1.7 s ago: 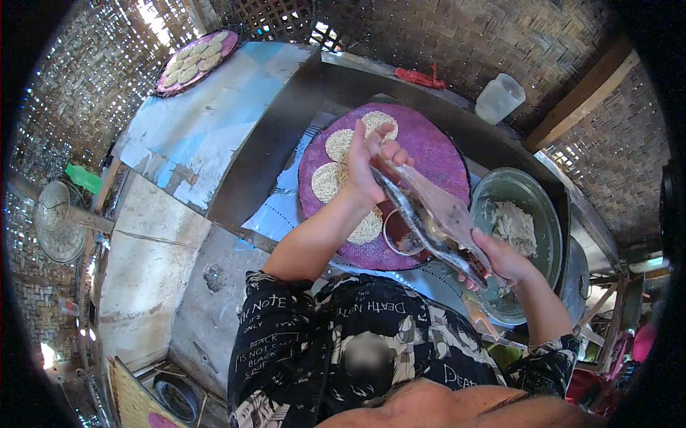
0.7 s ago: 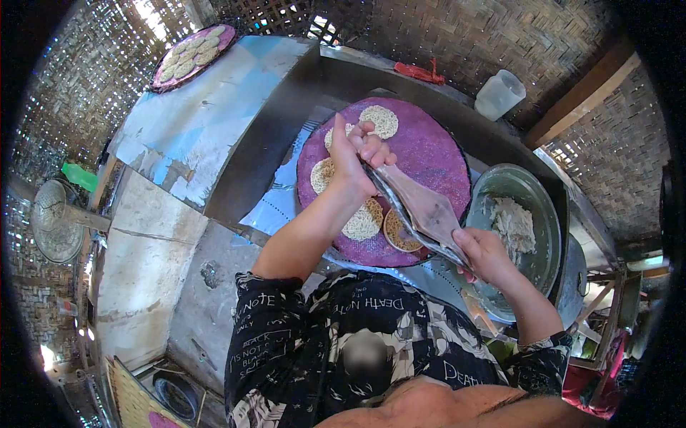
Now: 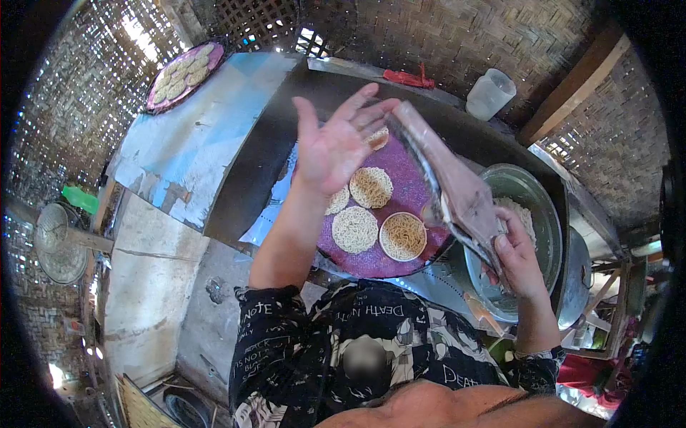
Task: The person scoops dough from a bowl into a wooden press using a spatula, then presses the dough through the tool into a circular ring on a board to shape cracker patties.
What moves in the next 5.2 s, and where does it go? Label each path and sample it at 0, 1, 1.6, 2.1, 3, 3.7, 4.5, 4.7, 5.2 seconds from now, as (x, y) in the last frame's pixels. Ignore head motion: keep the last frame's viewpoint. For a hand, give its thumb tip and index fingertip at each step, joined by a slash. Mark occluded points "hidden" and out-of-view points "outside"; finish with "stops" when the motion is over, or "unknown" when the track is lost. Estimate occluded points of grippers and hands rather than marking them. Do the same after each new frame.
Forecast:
wooden press plunger with white piston: (461, 190) (228, 206) (241, 208) (242, 211) (582, 256) (613, 267) (559, 254) (551, 257) (546, 254)
wooden press base with metal barrel: (437, 203) (259, 216) (271, 211) (272, 215) (524, 217) (558, 259) (533, 250) (520, 250) (514, 251)
wooden spatula: hidden (508, 263) (508, 263) (508, 263) (508, 263) (508, 263) (502, 272) (504, 273) (522, 267)
round cracker patty: (371, 187) (371, 187) (364, 189) (408, 183) hidden hidden hidden hidden hidden
left hand: (307, 95)/(377, 89) (259, 191)/(263, 191) (264, 191)/(272, 198) (272, 192)/(270, 192) (499, 213)/(496, 207) (576, 266)/(572, 244) (542, 260)/(547, 241) (534, 257)/(535, 244) (527, 264)/(531, 240)
right hand: (496, 235)/(487, 215) (391, 185)/(396, 173) (360, 194)/(365, 169) (412, 179)/(404, 166) (563, 233)/(604, 220) (632, 297)/(636, 298) (502, 263)/(507, 253) (502, 262)/(503, 256) (532, 256)/(532, 251)

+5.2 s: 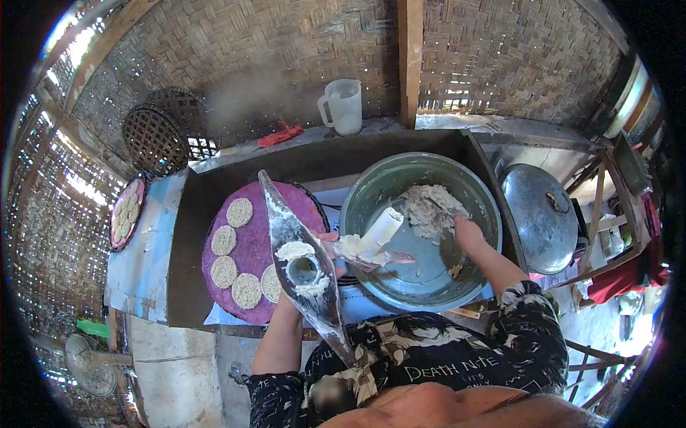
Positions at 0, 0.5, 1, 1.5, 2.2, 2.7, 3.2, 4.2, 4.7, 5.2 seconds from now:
wooden press plunger with white piston: (368, 249) (362, 249) (372, 252) (365, 255) (374, 245) (390, 270) (390, 253) (396, 253) (397, 243) (398, 251)
wooden press base with metal barrel: (302, 270) (296, 271) (313, 269) (308, 274) (337, 226) (403, 224) (377, 205) (399, 203) (372, 193) (392, 203)
wooden spatula: (454, 244) (447, 250) (440, 244) (442, 226) (450, 208) (464, 188) (468, 180) (456, 168) (463, 169) (458, 171)
left hand: (344, 271)/(324, 250) (338, 270)/(319, 250) (351, 275)/(339, 248) (347, 276)/(335, 254) (354, 231)/(336, 213) (413, 223)/(406, 196) (391, 206)/(386, 189) (406, 202)/(395, 186) (384, 194)/(384, 178) (403, 202)/(400, 189)
right hand: (459, 229)/(459, 223) (439, 241)/(438, 237) (427, 231)/(431, 238) (448, 224)/(447, 219) (464, 219)/(459, 219) (497, 191)/(484, 178) (494, 184)/(499, 176) (458, 175)/(465, 164) (482, 167)/(489, 158) (470, 174)/(479, 163)

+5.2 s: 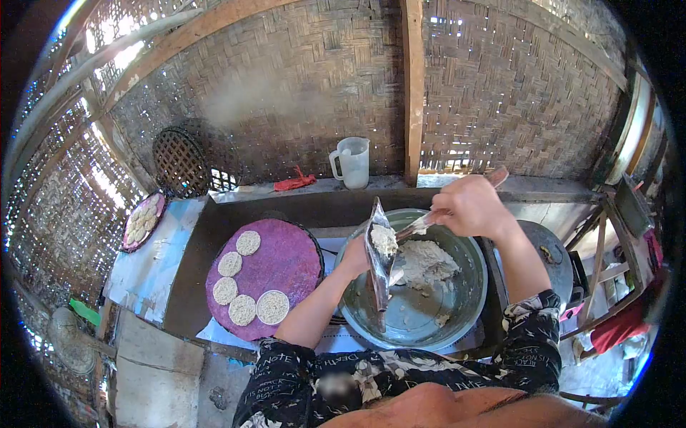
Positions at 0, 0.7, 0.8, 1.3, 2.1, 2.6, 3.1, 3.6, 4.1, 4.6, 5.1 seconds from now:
wooden press plunger with white piston: (382, 291) (391, 274) (382, 273) (382, 279) (380, 270) (369, 261) (361, 279) (392, 236) (407, 219) (347, 239) (307, 335)
wooden press base with metal barrel: (379, 248) (380, 234) (368, 230) (371, 232) (363, 223) (315, 217) (334, 220) (322, 218) (390, 269) (291, 269) (203, 301)
wooden spatula: (429, 219) (397, 223) (407, 244) (409, 245) (427, 264) (437, 251) (410, 269) (425, 278) (418, 279) (420, 265) (390, 338)
left hand: (389, 248)/(388, 237) (383, 236)/(378, 220) (373, 233)/(369, 221) (374, 238)/(373, 230) (368, 230)/(366, 214) (331, 225)/(334, 217) (329, 231)/(340, 232) (360, 227)/(347, 212) (392, 268)/(389, 251) (320, 261)/(309, 241) (231, 323)/(229, 249)
right hand: (440, 222)/(448, 213) (411, 233)/(417, 226) (416, 248)/(420, 242) (418, 250)/(427, 248) (436, 266)/(446, 263) (445, 260)/(448, 260) (418, 274)/(419, 269) (435, 288)/(437, 292) (427, 287)/(427, 292) (436, 280)/(441, 280) (341, 301)/(289, 325)

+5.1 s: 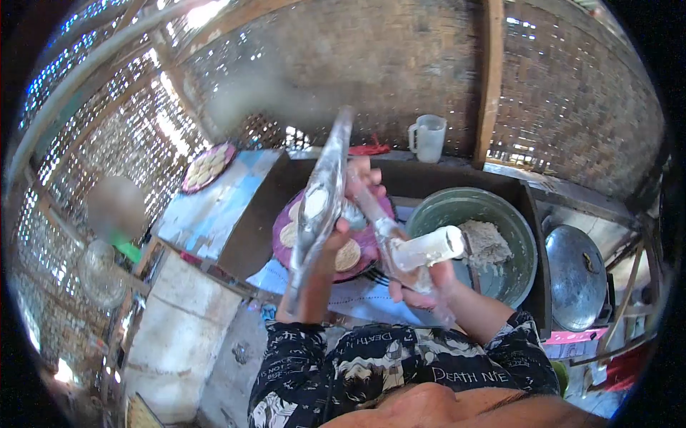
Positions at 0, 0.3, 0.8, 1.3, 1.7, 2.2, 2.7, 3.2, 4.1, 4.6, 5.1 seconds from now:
wooden press plunger with white piston: (407, 255) (386, 226) (277, 214) (262, 244) (230, 251) (237, 253) (238, 253) (276, 220) (325, 194) (311, 191) (314, 205)
wooden press base with metal barrel: (319, 205) (292, 250) (284, 238) (269, 236) (249, 245) (255, 248) (258, 248) (255, 227) (314, 211) (304, 205) (306, 216)
white ring mold: (345, 255) (345, 255) (345, 255) (345, 255) (341, 252) (334, 239) (325, 225) stops
left hand: (350, 226)/(354, 164) (311, 262)/(311, 242) (297, 247)/(291, 229) (261, 228)/(276, 224) (253, 229)/(263, 228) (254, 226)/(267, 228) (241, 234)/(262, 232) (276, 229)/(271, 215) (269, 172)/(285, 175) (259, 168)/(273, 174) (263, 182)/(276, 189)
right hand: (437, 233)/(383, 252) (405, 220)/(380, 199) (290, 259)/(278, 210) (335, 223)/(340, 214) (351, 237)/(357, 237) (347, 224)/(352, 225) (336, 212)/(342, 213) (298, 205)/(295, 220) (344, 191)/(350, 220) (327, 192)/(340, 211) (327, 207)/(341, 224)

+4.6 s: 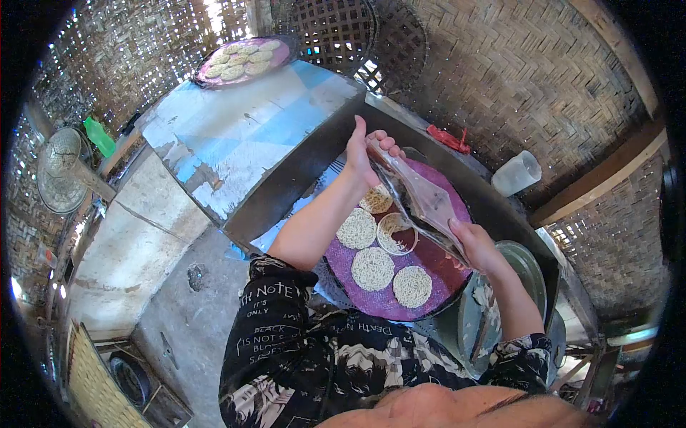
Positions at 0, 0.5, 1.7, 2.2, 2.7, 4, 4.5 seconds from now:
wooden press plunger with white piston: (429, 201) (422, 221) (263, 231) (254, 233) (260, 231) (260, 264) (274, 284)
wooden press base with metal barrel: (409, 214) (403, 231) (295, 239) (285, 235) (290, 236) (292, 271) (307, 291)
white ring mold: (397, 233) (397, 233) (397, 234) (439, 239) (435, 252) (409, 280) (409, 280)
round purple tray: (397, 238) (397, 238) (397, 238) (397, 238) (397, 238) (409, 258) (407, 259)
left hand: (354, 114)/(376, 138) (346, 135)/(368, 160) (300, 218)/(294, 200) (282, 218)/(279, 212) (287, 213)/(285, 215) (313, 259)/(302, 259) (332, 281)/(315, 278)
right hand: (452, 219)/(446, 243) (444, 240)/(442, 263) (419, 227)/(424, 229) (462, 238)/(465, 241) (456, 249)/(461, 253) (427, 336)/(417, 345) (429, 276)/(439, 280)

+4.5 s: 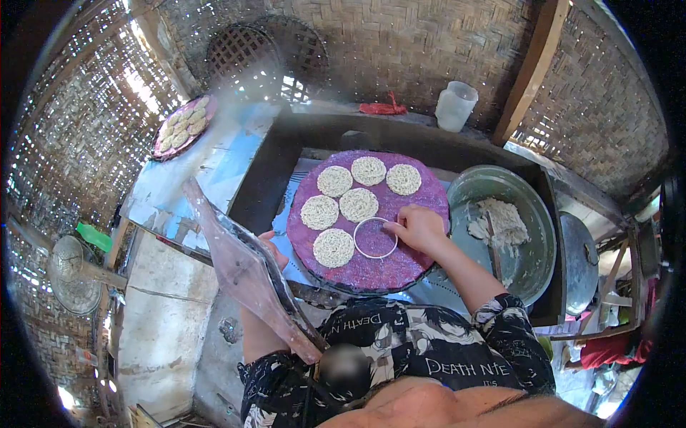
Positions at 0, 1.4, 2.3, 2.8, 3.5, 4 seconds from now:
wooden press plunger with white piston: (240, 270) (294, 220) (334, 210) (410, 199) (392, 202) (403, 200)
wooden press base with metal barrel: (268, 267) (327, 240) (311, 224) (396, 215) (376, 212) (384, 206)
white ring mold: (375, 238) (390, 226) stops
left hand: (285, 253)/(270, 254) (313, 206)/(313, 197) (332, 221)/(319, 202) (319, 140)/(351, 135) (307, 137)/(340, 139) (387, 192)/(390, 191)
right hand: (390, 225)/(405, 226) (416, 214)/(426, 215) (391, 231)/(379, 241) (441, 208)/(437, 235) (418, 216)/(425, 232) (433, 222)/(432, 232)

